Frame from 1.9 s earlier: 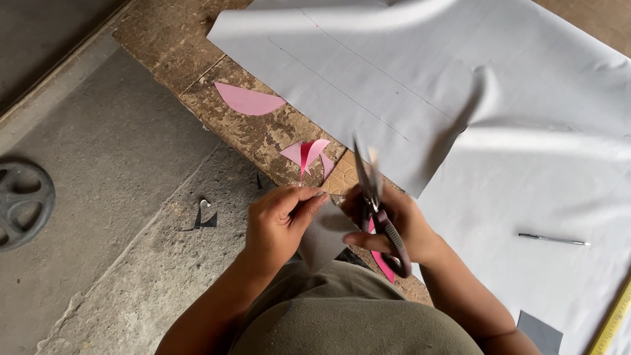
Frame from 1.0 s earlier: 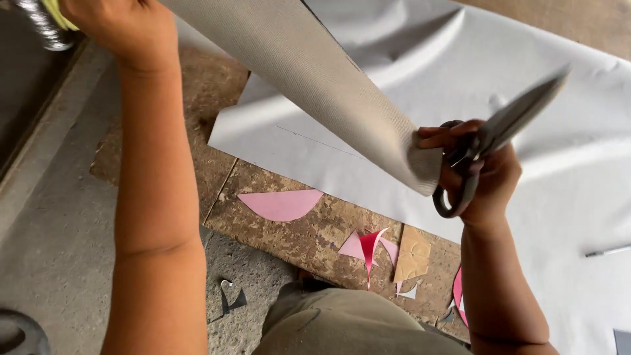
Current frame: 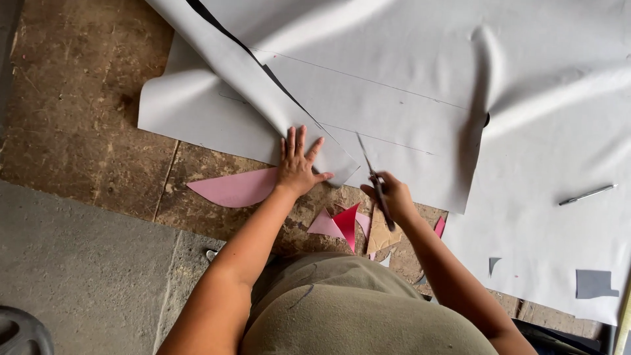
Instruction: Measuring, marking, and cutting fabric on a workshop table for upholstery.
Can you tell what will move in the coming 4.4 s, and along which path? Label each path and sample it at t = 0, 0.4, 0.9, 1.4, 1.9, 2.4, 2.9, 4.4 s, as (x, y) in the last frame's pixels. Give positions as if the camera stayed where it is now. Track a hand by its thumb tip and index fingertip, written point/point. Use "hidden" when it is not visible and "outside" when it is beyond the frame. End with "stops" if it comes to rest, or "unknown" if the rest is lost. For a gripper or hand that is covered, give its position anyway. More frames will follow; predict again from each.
large scissors with dark handles: (375, 179) (374, 206) (366, 200) (362, 193) (355, 184) (346, 172) (339, 162) (461, 150)
left hand: (334, 175)/(322, 138) (336, 183)/(322, 137) (333, 183)/(323, 138) (335, 184)/(322, 138) (335, 186)/(318, 135) (334, 185)/(313, 134) (333, 185)/(311, 135) (294, 125)/(250, 105)
right hand: (362, 188)/(369, 180) (360, 205)/(369, 214) (350, 199)/(360, 205) (346, 192)/(357, 198) (339, 183)/(351, 187) (328, 171)/(343, 173) (320, 161)/(335, 164) (444, 140)/(448, 150)

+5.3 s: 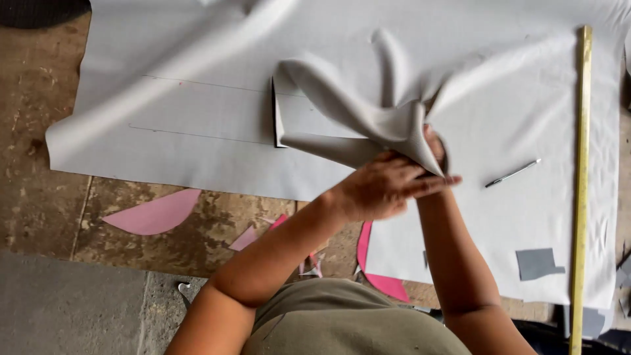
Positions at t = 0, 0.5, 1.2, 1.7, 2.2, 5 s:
large scissors with dark handles: (441, 154) (440, 157) (439, 162) (426, 162) (410, 159) (169, 130)
large grey vinyl sheet: (345, 64) (345, 64) (360, 84) (367, 92) (370, 91) hidden
long grey vinyl strip: (380, 123) (498, 144) (500, 134) stops
thin pointed grey vinyl offcut: (277, 118) (273, 113) (283, 208) stops
left hand: (382, 162)/(398, 135) (271, 148)/(273, 133) (387, 181)/(381, 179) (385, 190)/(387, 193) (390, 194)/(391, 196) unknown
right hand: (425, 120)/(420, 118) (601, 122)/(588, 133) (431, 169)/(437, 174) (418, 172)/(425, 172) (395, 171)/(407, 169) (153, 140)/(176, 139)

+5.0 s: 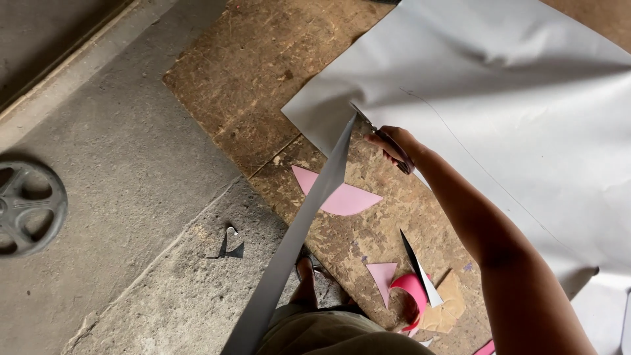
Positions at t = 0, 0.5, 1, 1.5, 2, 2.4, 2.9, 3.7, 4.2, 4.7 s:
large scissors with dark handles: (382, 136) (341, 90) (475, 221) (613, 327) (624, 308) (628, 297) (610, 296) (585, 278) (545, 247) (520, 223)
large grey vinyl sheet: hidden (565, 194) (565, 194) (565, 194) (591, 216) (587, 212) (600, 221) (625, 222) outside outside
long grey vinyl strip: hidden hidden (257, 289) (446, 283) (421, 290) stops
long grey vinyl strip: hidden hidden hidden hidden hidden hidden hidden hidden (519, 292) (496, 289)
right hand: (366, 136)/(375, 144) (324, 89)/(332, 96) (470, 214)/(464, 223) (615, 314)/(594, 323) (619, 304)/(606, 312) (625, 306)/(623, 308) (601, 303)/(600, 300) (573, 283)/(573, 281) (540, 256)/(540, 257) (520, 233)/(517, 237)

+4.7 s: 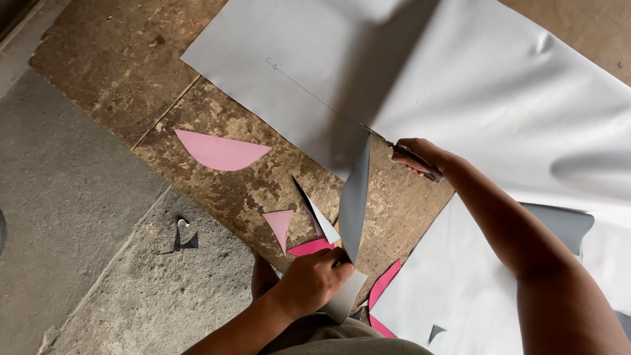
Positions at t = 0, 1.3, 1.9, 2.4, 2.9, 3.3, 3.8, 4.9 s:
large scissors with dark handles: (400, 151) (308, 89) (234, 39) (272, 111) stops
large grey vinyl sheet: (463, 108) hidden (469, 90) stops
long grey vinyl strip: (355, 207) hidden hidden (76, 207) (142, 306) outside outside outside
right hand: (397, 159)/(397, 163) (298, 97)/(306, 99) (223, 46)/(233, 53) (231, 152)/(236, 125) (183, 337)/(192, 315) outside outside outside

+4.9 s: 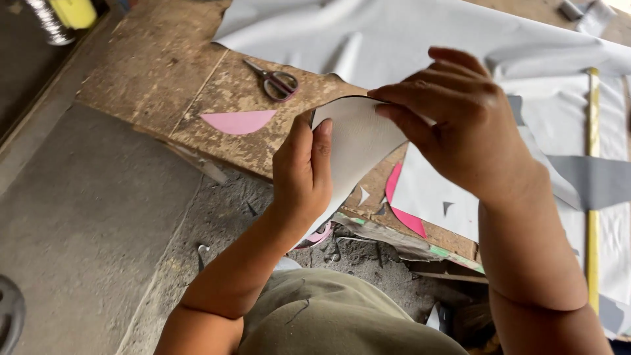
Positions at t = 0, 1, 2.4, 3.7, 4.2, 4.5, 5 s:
large scissors with dark handles: (271, 80) (271, 80) (266, 77) (295, 161) (287, 153) (285, 153) (292, 172)
long grey vinyl strip: (350, 148) outside (211, 98) (216, 103) (215, 104) (217, 107) (219, 112)
left hand: (323, 131)/(326, 117) outside (266, 162)/(267, 153) (268, 167)/(265, 154) stops
right hand: (375, 109)/(380, 94) outside (281, 102)/(278, 82) (291, 172)/(299, 184) (282, 163)/(291, 176) (281, 163)/(292, 177) (288, 182)/(296, 193)

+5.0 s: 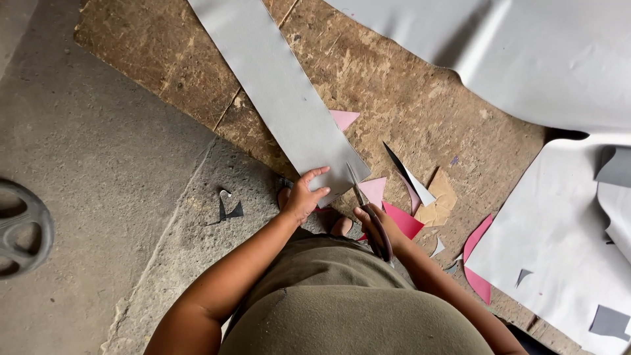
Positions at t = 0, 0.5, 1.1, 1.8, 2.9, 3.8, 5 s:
large scissors with dark handles: (367, 209) (361, 197) (356, 188) (346, 165) (384, 154) (354, 128) (368, 118)
long grey vinyl strip: (282, 99) (279, 98) (273, 92) (265, 84) (269, 93) stops
left hand: (330, 191)/(329, 167) (330, 193)/(329, 169) (328, 197)/(328, 174) (327, 202)/(326, 178) (313, 191)/(310, 173) (315, 195)/(313, 176) (315, 189)/(310, 168)
right hand: (355, 209)/(358, 216) (347, 198)/(353, 207) (340, 182)/(345, 199) (331, 159)/(342, 176) (362, 146)/(367, 154) (345, 141)/(356, 132) (352, 129)/(367, 116)

